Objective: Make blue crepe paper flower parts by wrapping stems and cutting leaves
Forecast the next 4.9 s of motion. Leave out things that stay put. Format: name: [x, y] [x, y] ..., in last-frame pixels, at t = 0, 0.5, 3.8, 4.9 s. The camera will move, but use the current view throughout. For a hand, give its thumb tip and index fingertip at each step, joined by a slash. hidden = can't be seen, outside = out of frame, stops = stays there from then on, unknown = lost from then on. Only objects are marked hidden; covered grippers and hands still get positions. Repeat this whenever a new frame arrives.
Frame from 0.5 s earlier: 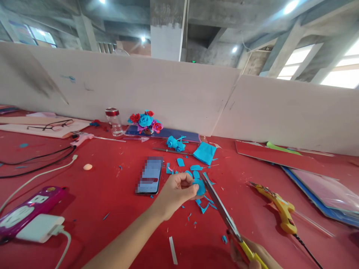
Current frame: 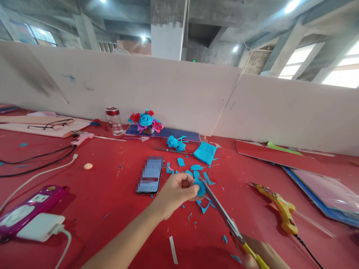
scissors with red and yellow handles: hidden hidden [235, 201] [238, 191]
blue crepe paper piece: [200, 189] [207, 196] [206, 203] [201, 184]
left hand: [203, 186]/[197, 190] [208, 192]/[201, 195] [209, 206]/[200, 205] [202, 183]/[202, 185]

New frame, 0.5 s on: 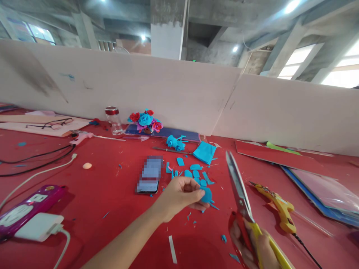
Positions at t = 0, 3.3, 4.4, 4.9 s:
scissors with red and yellow handles: hidden [234, 200] [237, 190] [210, 201]
blue crepe paper piece: [206, 196] [205, 202] [201, 184] [191, 173]
left hand: [207, 192]/[201, 195] [208, 205]/[199, 204] [201, 182]/[201, 185] [191, 172]/[187, 176]

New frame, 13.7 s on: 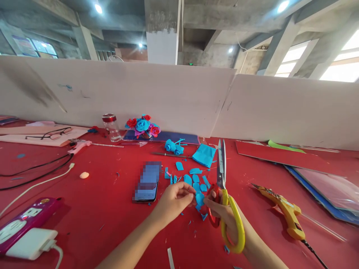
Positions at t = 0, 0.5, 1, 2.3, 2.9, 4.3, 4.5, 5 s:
scissors with red and yellow handles: [222, 189] [244, 188] [259, 206] [245, 205] [246, 203] [248, 209] stops
blue crepe paper piece: [200, 199] [198, 193] [214, 196] stops
bunch of blue crepe paper offcuts: [203, 214] [203, 214] [203, 214] hidden hidden [147, 221] [145, 219] [123, 213]
left hand: [196, 194]/[196, 194] [193, 193]/[193, 195] [210, 190]/[209, 193] [180, 208]/[175, 194] [190, 220]/[181, 194] [182, 268]/[193, 244] [159, 249]/[173, 233] [103, 246]/[122, 229]
right hand: [203, 196]/[214, 200] [230, 194]/[240, 204] [253, 211]/[265, 228] [247, 216]/[253, 222] [247, 215]/[252, 222] [200, 238]/[189, 222] [223, 186]/[214, 184] unknown

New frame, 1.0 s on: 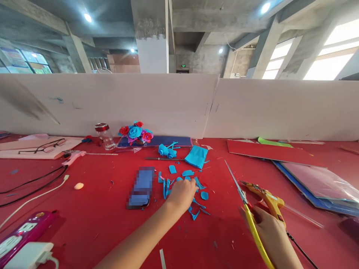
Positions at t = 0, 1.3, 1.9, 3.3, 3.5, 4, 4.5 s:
scissors with red and yellow handles: [245, 202] [234, 202] [235, 200] [228, 206] stops
bunch of blue crepe paper offcuts: [195, 211] hidden hidden [140, 225] [139, 223] [116, 220] [110, 218]
left hand: [200, 190]/[199, 194] [173, 210]/[169, 197] [182, 221]/[174, 197] [175, 267]/[185, 243] [154, 251]/[167, 235] [99, 254]/[117, 236] [112, 242]/[118, 218]
right hand: [240, 207]/[251, 222] [235, 212]/[241, 217] [236, 211]/[242, 218] [189, 237]/[179, 222] [212, 186]/[204, 184] unknown

